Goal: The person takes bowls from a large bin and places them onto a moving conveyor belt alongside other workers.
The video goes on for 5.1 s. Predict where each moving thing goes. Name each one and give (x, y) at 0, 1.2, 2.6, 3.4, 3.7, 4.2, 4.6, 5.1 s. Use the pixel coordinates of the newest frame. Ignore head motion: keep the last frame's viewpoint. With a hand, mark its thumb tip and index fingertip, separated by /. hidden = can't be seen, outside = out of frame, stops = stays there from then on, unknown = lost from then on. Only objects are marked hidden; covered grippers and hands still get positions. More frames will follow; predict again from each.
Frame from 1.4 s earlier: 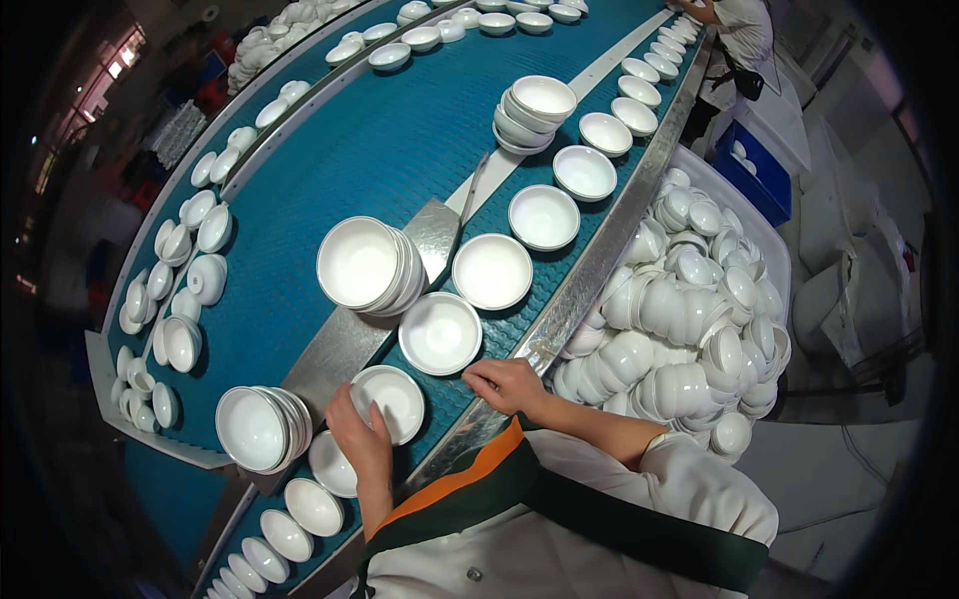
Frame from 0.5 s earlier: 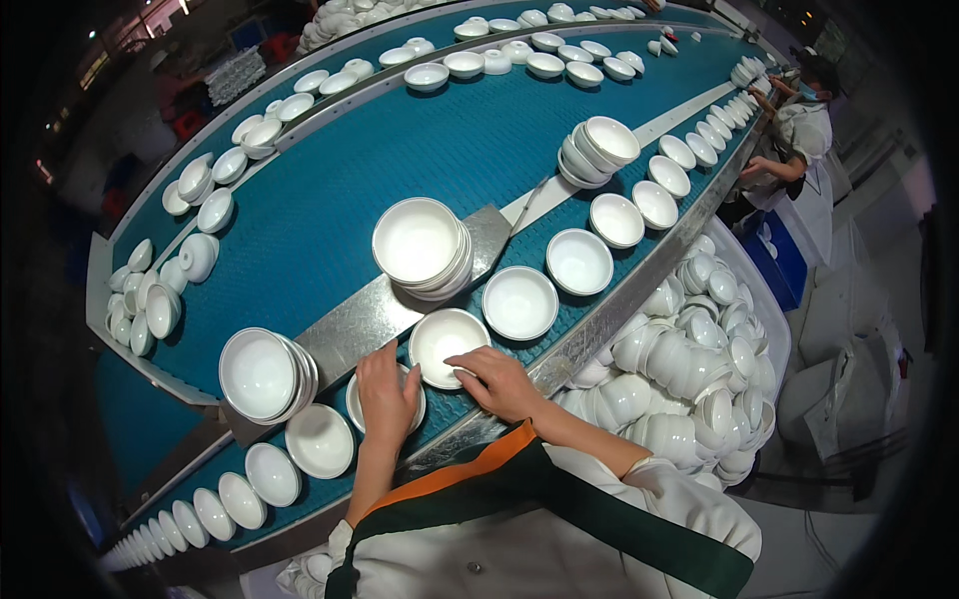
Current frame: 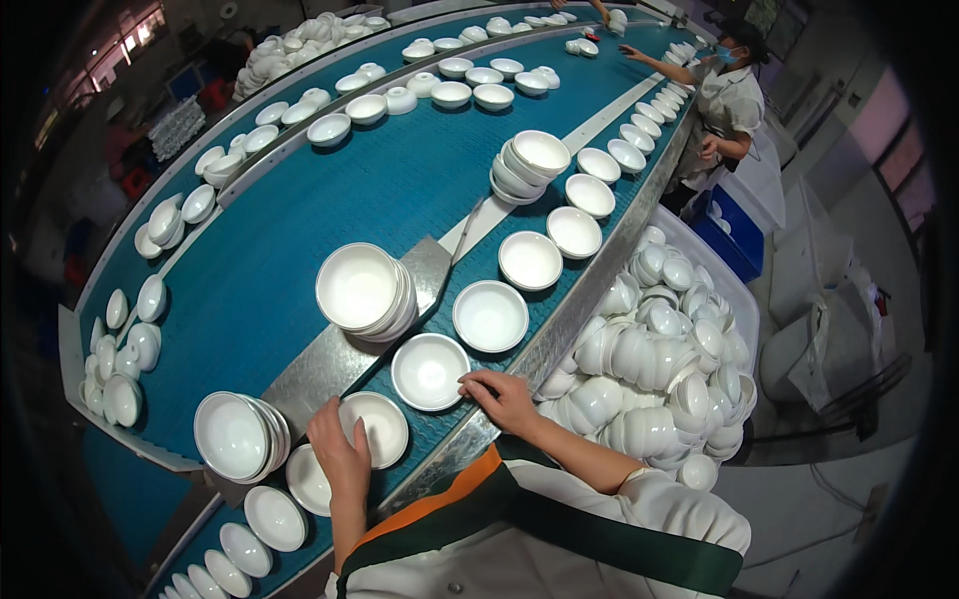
left hand: (361, 425)/(340, 400) (359, 440)/(339, 412) (390, 426)/(366, 398) (379, 435)/(362, 409) (357, 449)/(336, 419) (341, 449)/(328, 423) (366, 445)/(345, 420) (355, 461)/(327, 438)
right hand: (465, 389)/(460, 381) (475, 364)/(466, 332) (462, 368)/(458, 343) (448, 403)/(442, 380) (441, 405)/(434, 382) (434, 420)/(424, 399) (431, 418)/(424, 399) (419, 413)/(415, 391)

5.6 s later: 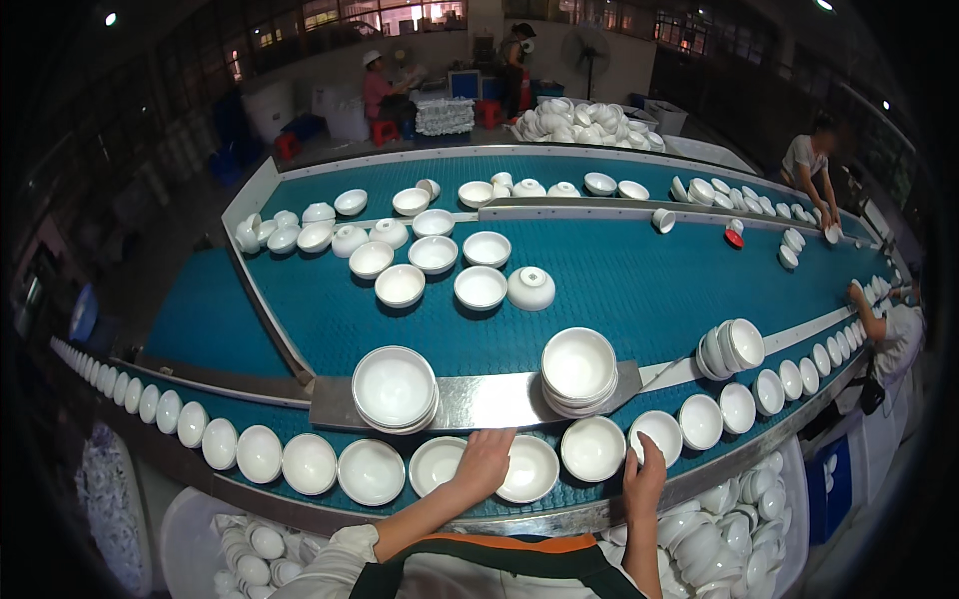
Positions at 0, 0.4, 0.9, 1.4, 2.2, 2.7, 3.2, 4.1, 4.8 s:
left hand: (509, 454)/(516, 429) (521, 459)/(518, 431) (527, 462)/(524, 433) (498, 456)/(499, 431) (509, 461)/(512, 430) (482, 455)/(490, 427) (506, 465)/(512, 441) (498, 464)/(502, 437) (496, 473)/(500, 448)
right hand: (630, 453)/(639, 438) (581, 472)/(588, 455) (595, 461)/(603, 446) (602, 456)/(614, 438) (599, 467)/(612, 450) (624, 463)/(636, 444) (651, 471)/(657, 465) (659, 467)/(667, 454) (640, 486)/(638, 476)

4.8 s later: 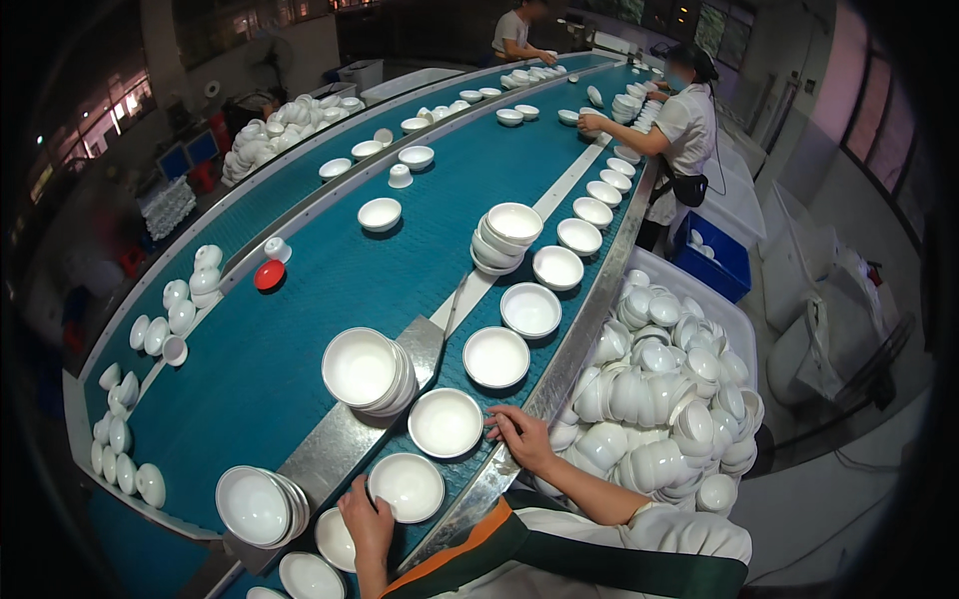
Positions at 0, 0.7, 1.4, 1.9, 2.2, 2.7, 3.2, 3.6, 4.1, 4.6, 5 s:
left hand: (379, 501)/(363, 479) (373, 502)/(357, 477) (384, 489)/(369, 471) (428, 494)/(408, 481) (416, 519)/(402, 505) (384, 526)/(375, 519) (391, 548)/(384, 540) (391, 563)/(389, 558) (317, 557)/(299, 545) (329, 549)/(311, 536) (318, 559)/(295, 542)
right hand: (498, 418)/(489, 411) (504, 416)/(495, 414) (476, 456)/(469, 457) (442, 485)/(444, 490) (428, 503)/(437, 506) (402, 525)/(409, 522) (419, 541)/(418, 531) (409, 568)/(406, 564) (414, 505)/(404, 491) (404, 533)/(390, 518) (414, 504)/(404, 487)

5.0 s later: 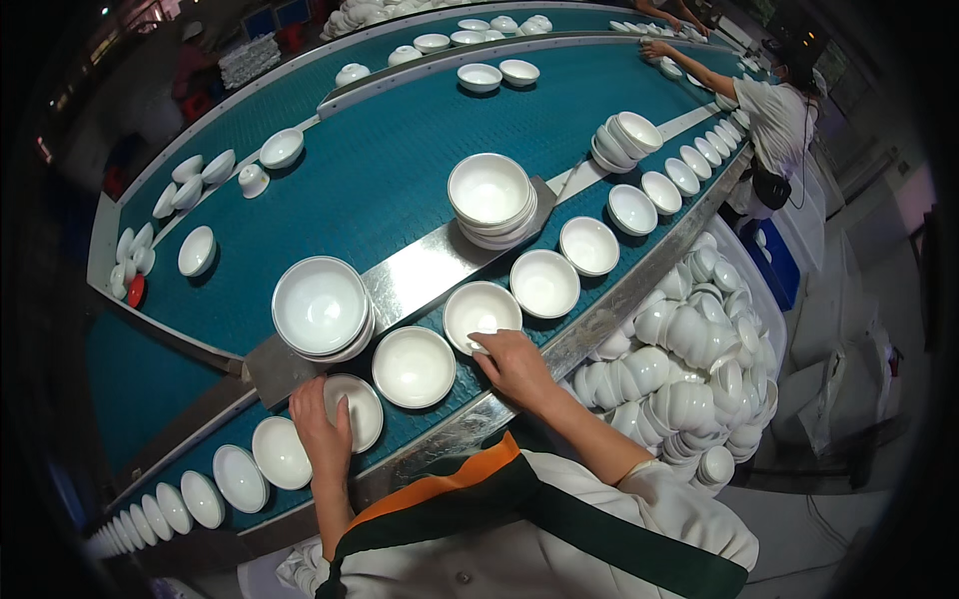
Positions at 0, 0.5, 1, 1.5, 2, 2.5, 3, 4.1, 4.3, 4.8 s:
white bowl: (478, 76) (478, 76) (478, 76) (478, 76) (478, 76) (478, 76) (478, 76) (228, 198) (218, 212) (212, 198)
white bowl: (518, 72) (518, 72) (518, 72) (518, 72) (518, 72) (518, 72) (518, 72) (518, 72) (518, 72) (218, 164)
left hand: (343, 403)/(324, 379) (336, 405)/(323, 376) (349, 403)/(340, 369) (380, 394)/(365, 365) (391, 394)/(372, 363) (363, 396)/(344, 368) (367, 394)/(350, 369) (229, 207)/(238, 224) (227, 223)/(234, 226) (202, 219)/(201, 219)
right hand: (478, 358)/(473, 338) (517, 321)/(517, 299) (504, 339)/(503, 327) (509, 319)/(507, 302) (482, 355)/(484, 337) (490, 346)/(486, 327) (482, 355)/(477, 336) (472, 304)/(464, 292) (534, 335)/(527, 326) (528, 338)/(521, 327)

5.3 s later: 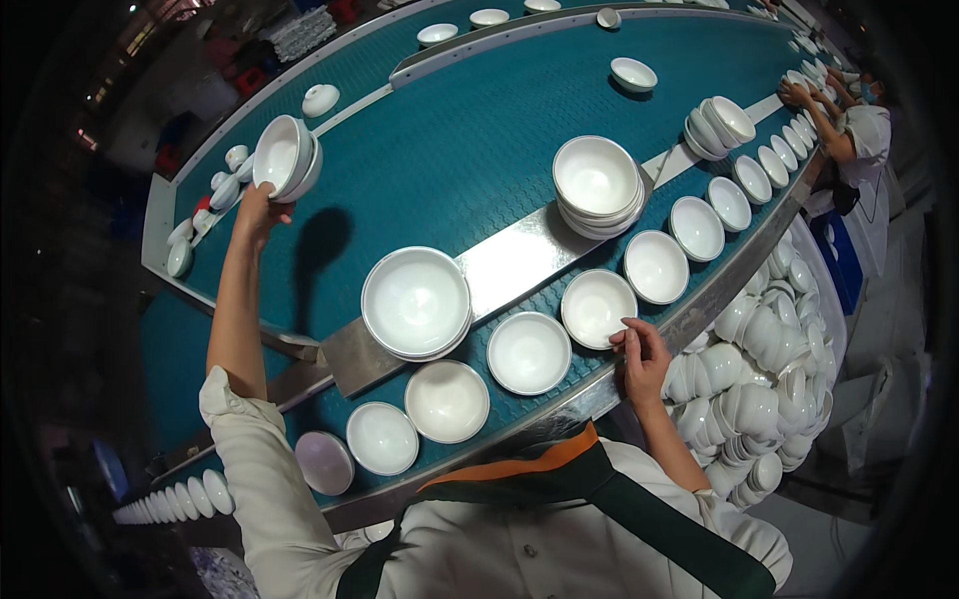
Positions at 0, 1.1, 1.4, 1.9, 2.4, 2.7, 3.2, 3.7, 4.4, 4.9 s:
white bowl: (280, 156) (505, 239) stops
white bowl: (297, 165) (508, 249) stops
white bowl: (632, 73) (632, 73) (632, 73) (507, 120) (482, 92) (492, 182) (501, 231) stops
left hand: (272, 184)/(284, 182) (466, 185)/(464, 175) (486, 152)/(480, 130) (488, 120)/(477, 135) (452, 106)/(451, 112) (460, 169)/(452, 169) (464, 356)/(461, 322) (430, 396)/(411, 383) (430, 399)/(417, 378) (452, 389)/(435, 366)
right hand: (628, 331)/(622, 320) (619, 334)/(614, 322) (615, 336)/(610, 326) (600, 359)/(594, 346) (610, 347)/(606, 337) (617, 340)/(612, 331) (625, 331)/(619, 320) (588, 341)/(583, 324) (539, 365)/(530, 348) (538, 368)/(532, 347)

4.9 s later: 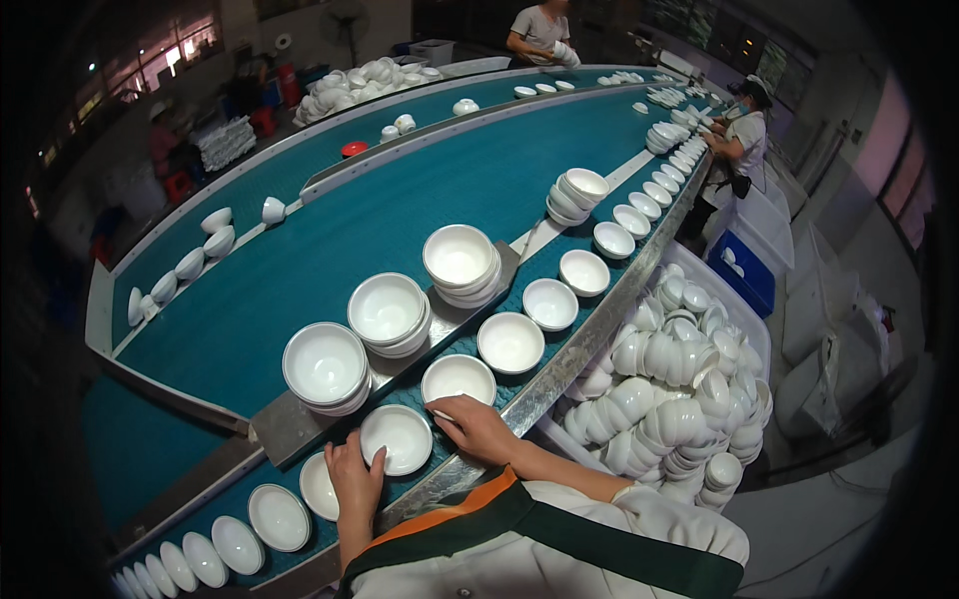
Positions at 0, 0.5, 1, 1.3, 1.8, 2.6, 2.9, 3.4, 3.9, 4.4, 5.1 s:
white bowl: hidden hidden hidden hidden hidden (631, 180) (631, 180) (613, 187) (607, 193) (571, 145) (475, 161)
left hand: (371, 454)/(353, 434) (368, 456)/(345, 436) (339, 470)/(321, 447) (313, 471)/(296, 457) (330, 466)/(319, 453) (363, 451)/(357, 437) (394, 434)/(390, 420) (398, 417)/(391, 407) (443, 376)/(436, 370) (455, 378)/(451, 371) (442, 393)/(436, 379)
right hand: (439, 422)/(430, 405) (442, 426)/(432, 415) (458, 418)/(450, 407) (452, 418)/(444, 408) (459, 417)/(451, 406) (499, 393)/(492, 382) (560, 313)/(556, 297) (609, 204)/(621, 202) (614, 202)/(618, 199) (580, 151)/(582, 148) (476, 172)/(473, 172)

